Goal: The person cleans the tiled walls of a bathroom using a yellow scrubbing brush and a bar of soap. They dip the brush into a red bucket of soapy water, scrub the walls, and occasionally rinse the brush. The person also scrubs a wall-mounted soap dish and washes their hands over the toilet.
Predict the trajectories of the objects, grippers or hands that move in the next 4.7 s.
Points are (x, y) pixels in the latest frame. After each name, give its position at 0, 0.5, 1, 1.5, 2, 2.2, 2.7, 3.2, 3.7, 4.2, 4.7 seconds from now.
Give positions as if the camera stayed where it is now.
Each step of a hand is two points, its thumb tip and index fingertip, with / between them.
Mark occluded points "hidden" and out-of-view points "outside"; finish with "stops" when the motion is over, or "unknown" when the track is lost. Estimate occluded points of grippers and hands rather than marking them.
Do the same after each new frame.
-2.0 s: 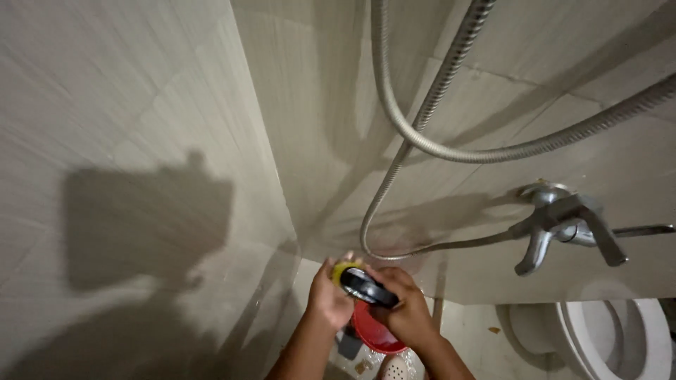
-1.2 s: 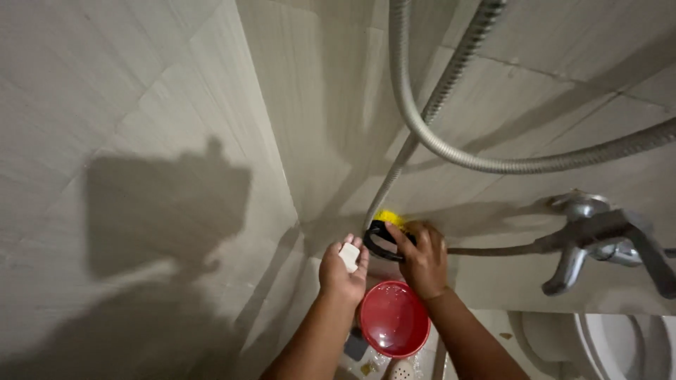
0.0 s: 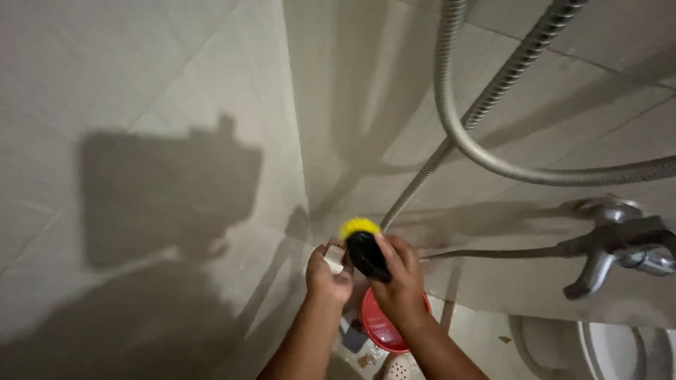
yellow scrubbing brush with black handle: (365, 248) (352, 142) (362, 182) (349, 258) (460, 257) (464, 255) (489, 211) (490, 222) (465, 301) outside outside
small white bar of soap: (335, 259) (321, 265) (320, 274) (335, 279) (387, 289) (378, 289) (379, 279) (381, 279) (446, 302) (521, 329) (578, 327)
left hand: (323, 244)/(333, 240) (307, 253)/(320, 247) (309, 260)/(318, 257) (333, 259)/(351, 258) (381, 271)/(393, 273) (372, 271)/(388, 271) (375, 260)/(386, 262) (377, 261)/(390, 264) (443, 286)/(459, 296) (525, 306)/(545, 324) (582, 300)/(607, 320)
right hand: (375, 267)/(381, 234) (363, 167)/(360, 138) (383, 205)/(357, 180) (356, 287)/(358, 244) (432, 277)/(480, 253) (444, 263)/(489, 250) (458, 223)/(511, 214) (464, 232)/(512, 225) (451, 328)/(488, 292) outside outside

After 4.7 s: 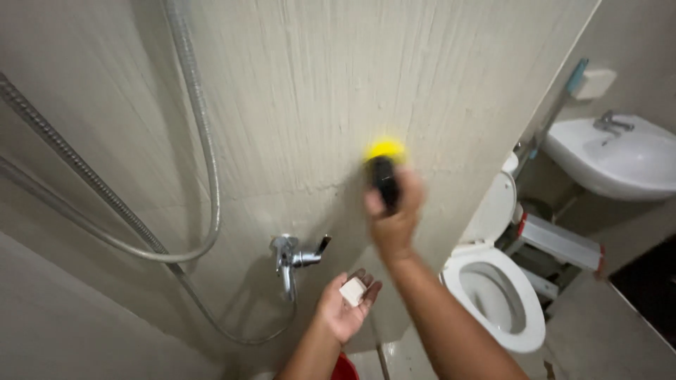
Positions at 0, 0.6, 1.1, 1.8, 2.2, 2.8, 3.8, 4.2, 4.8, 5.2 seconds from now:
yellow scrubbing brush with black handle: (383, 174) (491, 66) outside outside (293, 212) (343, 168) (458, 189) (507, 135) (455, 245) (363, 263)
small white bar of soap: (353, 291) (355, 279) (348, 285) (320, 290) (326, 294) (347, 297) (383, 286) (389, 285) (354, 308) (318, 333)
left hand: (344, 273)/(361, 274) (345, 264)/(365, 262) (337, 268)/(357, 266) (310, 277)/(327, 273) (316, 279)/(334, 278) (338, 280)/(356, 281) (375, 267)/(395, 267) (381, 268)/(399, 267) (343, 294)/(358, 288) (306, 319)/(321, 311)
right hand: (375, 193)/(404, 173) (453, 100)/(491, 76) (460, 47)/(503, 13) (343, 9)/outside (313, 197)/(280, 195) (363, 171)/(350, 157) (471, 192)/(473, 166) (501, 154)/(522, 131) (440, 247)/(459, 240) (355, 273)/(370, 254)

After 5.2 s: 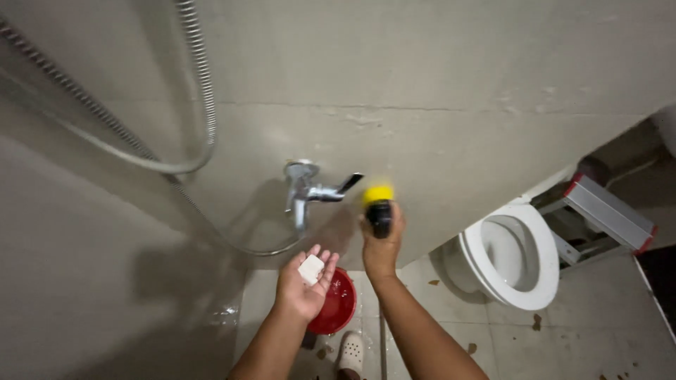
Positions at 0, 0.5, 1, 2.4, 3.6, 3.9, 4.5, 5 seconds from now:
yellow scrubbing brush with black handle: (378, 210) (420, 222) (164, 312) outside (7, 222) (131, 250) (151, 241) (214, 270)
small white bar of soap: (311, 269) (266, 267) hidden (125, 333) (129, 358) (121, 362) (128, 355) (189, 312)
left hand: (302, 252)/(319, 247) (250, 252)/(270, 242) (138, 288)/(155, 274) (98, 326)/(122, 309) (102, 352)/(128, 335) (93, 355)/(121, 337) (98, 348)/(129, 324) (168, 300)/(195, 287)
right hand: (365, 219)/(389, 203) (401, 224)/(431, 219) (175, 334)/(173, 287) outside outside/(13, 252) (121, 266)/(142, 264) (148, 262)/(154, 258) (211, 285)/(222, 291)

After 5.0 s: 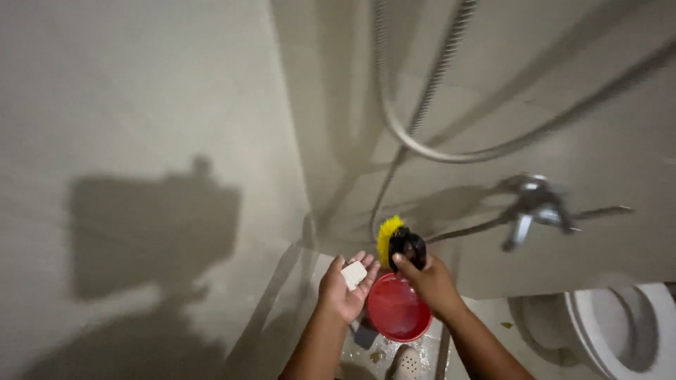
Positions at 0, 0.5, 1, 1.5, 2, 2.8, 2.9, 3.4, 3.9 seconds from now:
yellow scrubbing brush with black handle: (400, 246) (500, 265) outside outside (666, 240) outside outside outside outside
small white bar of soap: (354, 274) (449, 275) (529, 280) (563, 261) (530, 271) (575, 272) (578, 272) (575, 274) (550, 259)
left hand: (340, 257)/(363, 255) (441, 253)/(458, 260) (527, 252)/(536, 274) (564, 256)/(564, 253) (533, 258)/(528, 254) (570, 264)/(569, 267) (576, 265)/(573, 266) (573, 265)/(568, 267) (547, 246)/(544, 245)
right hand: (398, 258)/(400, 267) (494, 282)/(496, 278) (666, 276)/outside outside (667, 255)/outside outside outside outside outside

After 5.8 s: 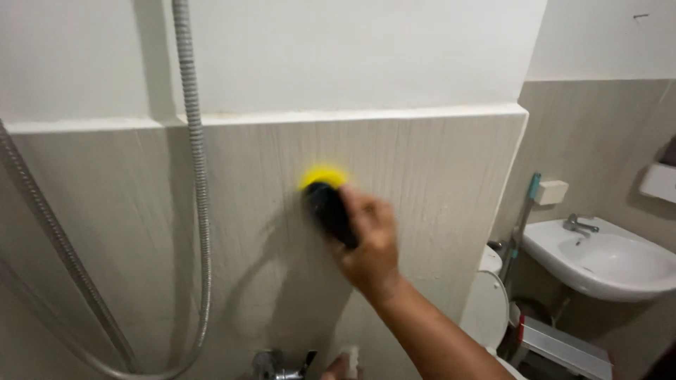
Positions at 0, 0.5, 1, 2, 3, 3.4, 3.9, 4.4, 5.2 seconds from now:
yellow scrubbing brush with black handle: (328, 206) (359, 161) (277, 200) outside hidden hidden hidden hidden hidden
right hand: (343, 222)/(353, 187) (360, 184)/(388, 149) (304, 206)/(314, 164) outside unknown

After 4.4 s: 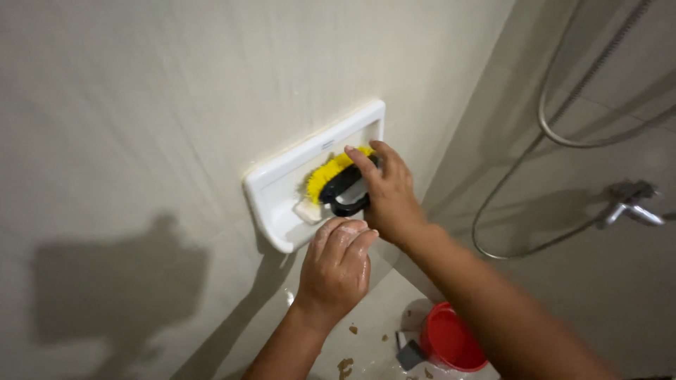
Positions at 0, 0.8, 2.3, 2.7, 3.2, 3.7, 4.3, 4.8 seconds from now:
yellow scrubbing brush with black handle: (341, 182) (326, 188) hidden hidden hidden hidden hidden hidden
left hand: (362, 248)/(370, 232) (471, 285)/(487, 270) outside outside outside outside outside outside
right hand: (367, 201)/(350, 155) (488, 297)/(503, 254) outside outside outside outside outside outside

